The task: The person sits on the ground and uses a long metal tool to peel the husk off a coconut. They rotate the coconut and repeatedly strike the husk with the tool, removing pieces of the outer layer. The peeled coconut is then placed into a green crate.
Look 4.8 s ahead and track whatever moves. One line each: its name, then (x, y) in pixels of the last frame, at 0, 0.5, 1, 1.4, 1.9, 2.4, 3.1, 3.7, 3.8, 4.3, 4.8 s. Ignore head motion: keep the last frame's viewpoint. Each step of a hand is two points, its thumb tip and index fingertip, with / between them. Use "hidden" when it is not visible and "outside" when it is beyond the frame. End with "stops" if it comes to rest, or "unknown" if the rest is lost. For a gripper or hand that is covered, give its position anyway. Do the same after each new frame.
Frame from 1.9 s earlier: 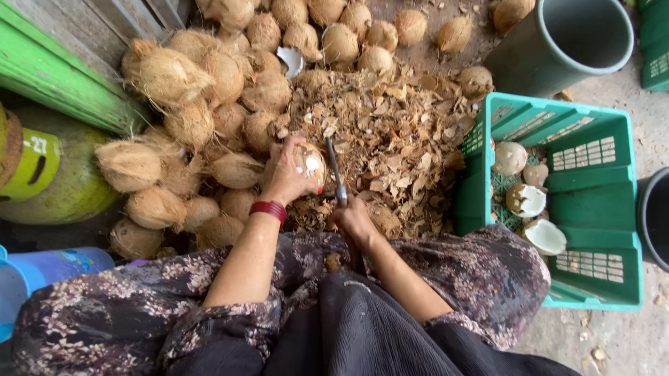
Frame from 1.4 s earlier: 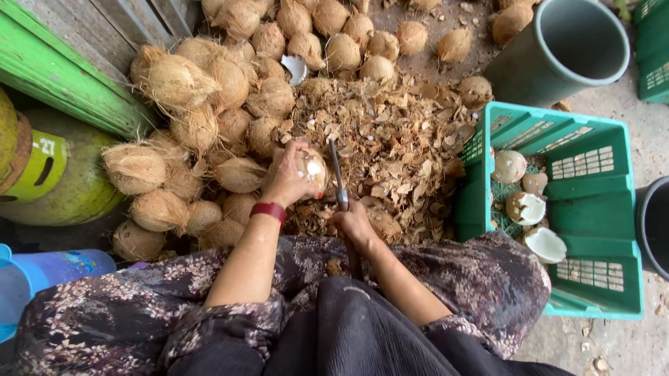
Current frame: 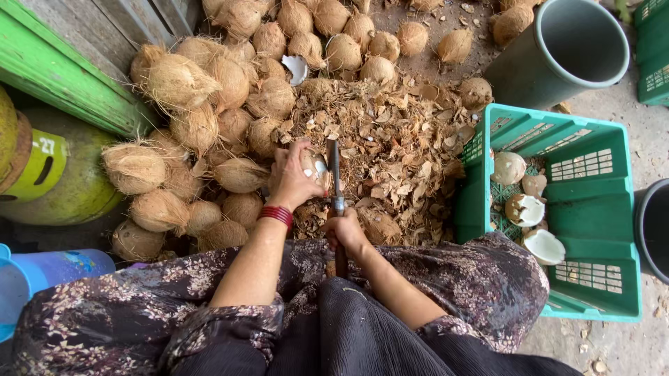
partly shelled coconut: (308, 171) (294, 186) (300, 178) (295, 177) (297, 178) (294, 181) (293, 182) (292, 179) (296, 178) stops
long metal machete: (337, 190) (320, 206) (330, 198) (342, 192) (327, 194) (336, 189) (333, 197) (325, 204) (317, 204) (331, 193) (337, 196)
left hand: (323, 193)/(305, 141) (321, 194)/(293, 153) (316, 195)/(299, 161) (315, 199)/(278, 161) (312, 195)/(293, 158) (313, 184)/(281, 158) (313, 193)/(284, 153) (316, 191)/(289, 151) (312, 182)/(287, 158) (316, 194)/(281, 151) (309, 201)/(287, 151)
right hand: (324, 225)/(329, 219) (326, 228)/(324, 207) (339, 230)/(335, 221) (334, 228)/(337, 225) (331, 225)/(327, 216) (323, 221)/(334, 220) (331, 232)/(334, 229) (325, 236)/(325, 224) (322, 239)/(320, 232) (312, 222)/(319, 221) (331, 232)/(333, 223)

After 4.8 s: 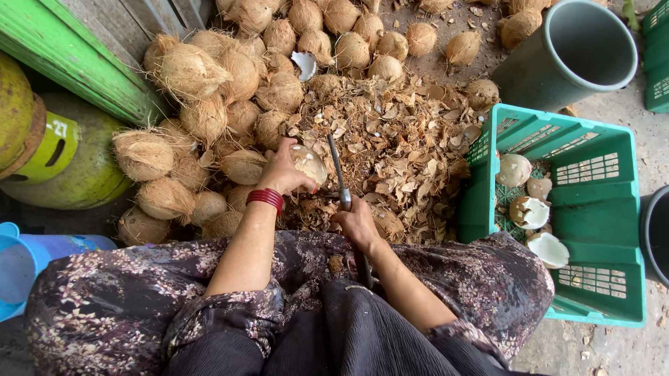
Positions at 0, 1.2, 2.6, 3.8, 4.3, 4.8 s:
long metal machete: (342, 185) (332, 174) (340, 167) (335, 176) (371, 159) (344, 169)
left hand: (314, 189)/(293, 139) (326, 187)/(311, 141) (318, 182)/(309, 139) (320, 186)/(316, 129) (322, 184)/(311, 131) (323, 184)/(312, 140)
right hand: (335, 221)/(337, 211) (340, 206)/(334, 197) (335, 203)/(339, 200) (336, 201)/(335, 195) (341, 192)/(353, 199) (341, 203)/(342, 198)

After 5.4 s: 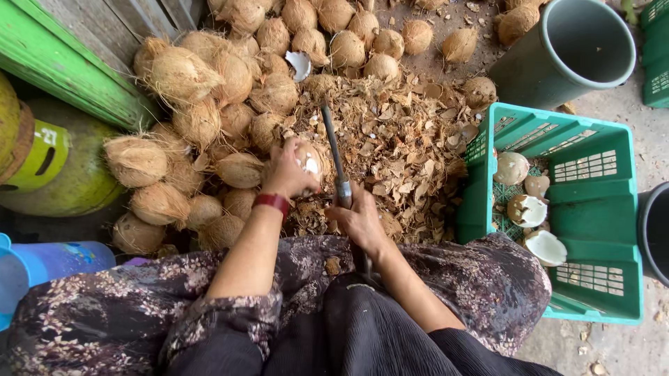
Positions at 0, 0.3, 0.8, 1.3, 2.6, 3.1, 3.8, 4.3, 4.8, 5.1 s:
long metal machete: (340, 175) (335, 188) (338, 188) (341, 178) (325, 193) (363, 175) (339, 183) (350, 172) (341, 188) (334, 192)
left hand: (318, 190)/(303, 142) (311, 189)/(302, 146) (311, 183)/(302, 144) (311, 196)/(305, 147) (320, 191)/(300, 144) (320, 184)/(311, 153) (317, 177)/(302, 142) (326, 190)/(309, 147) (314, 176)/(276, 141) (312, 190)/(294, 141)
right hand: (334, 210)/(340, 206) (326, 218)/(327, 215) (323, 211)/(327, 200) (339, 219)/(340, 212) (315, 222)/(316, 195) (342, 217)/(352, 214) (329, 219)/(341, 217) (339, 212)/(347, 209) (334, 219)/(338, 219) (328, 227)/(334, 222)

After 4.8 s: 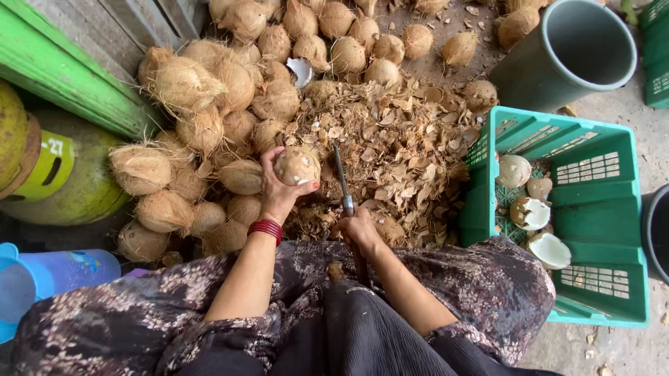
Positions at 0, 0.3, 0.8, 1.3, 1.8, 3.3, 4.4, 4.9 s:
long metal machete: (345, 192) (339, 196) (345, 188) (338, 193) (341, 192) (322, 182) (328, 191) (350, 189)
left hand: (319, 181)/(281, 146) (316, 194)/(298, 146) (315, 195)/(306, 147) (318, 197)/(304, 150) (306, 197)/(295, 148) (325, 175)/(302, 142) (326, 180)/(306, 148) (320, 195)/(299, 155)
right hand: (339, 223)/(342, 223) (332, 231)/(338, 227) (332, 219)/(336, 212) (334, 222)/(336, 217) (335, 219)/(333, 212) (333, 218)/(330, 209) (337, 224)/(329, 213) (342, 224)/(342, 222)

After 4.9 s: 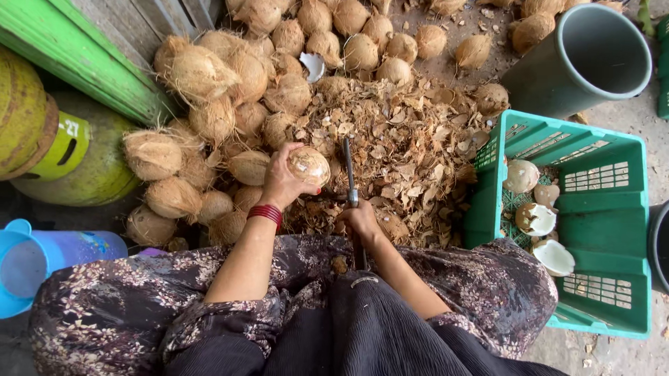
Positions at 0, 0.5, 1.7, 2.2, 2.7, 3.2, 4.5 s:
long metal machete: (351, 185) (342, 192) (338, 191) (328, 189) (330, 187) (338, 192) (338, 193)
left hand: (321, 190)/(301, 149) (322, 188)/(297, 146) (321, 197)/(297, 148) (324, 195)/(296, 154) (326, 197)/(300, 152) (314, 196)/(291, 143) (302, 191)/(298, 144)
right hand: (342, 219)/(342, 218) (333, 220)/(336, 215) (333, 226)/(338, 221) stops

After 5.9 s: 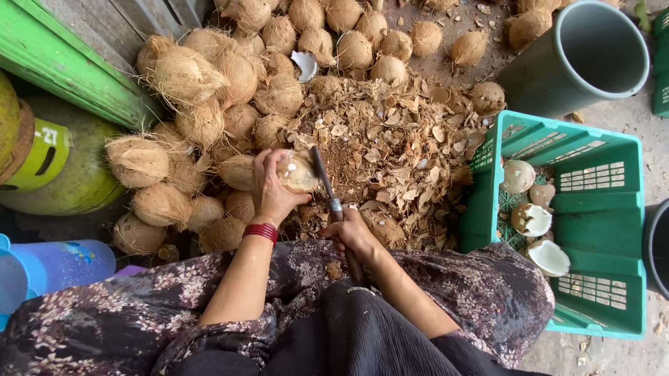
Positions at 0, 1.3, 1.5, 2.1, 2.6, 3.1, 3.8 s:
left hand: (310, 196)/(283, 150) (309, 203)/(290, 154) (323, 198)/(291, 149) (317, 201)/(299, 151) (315, 201)/(295, 149) stops

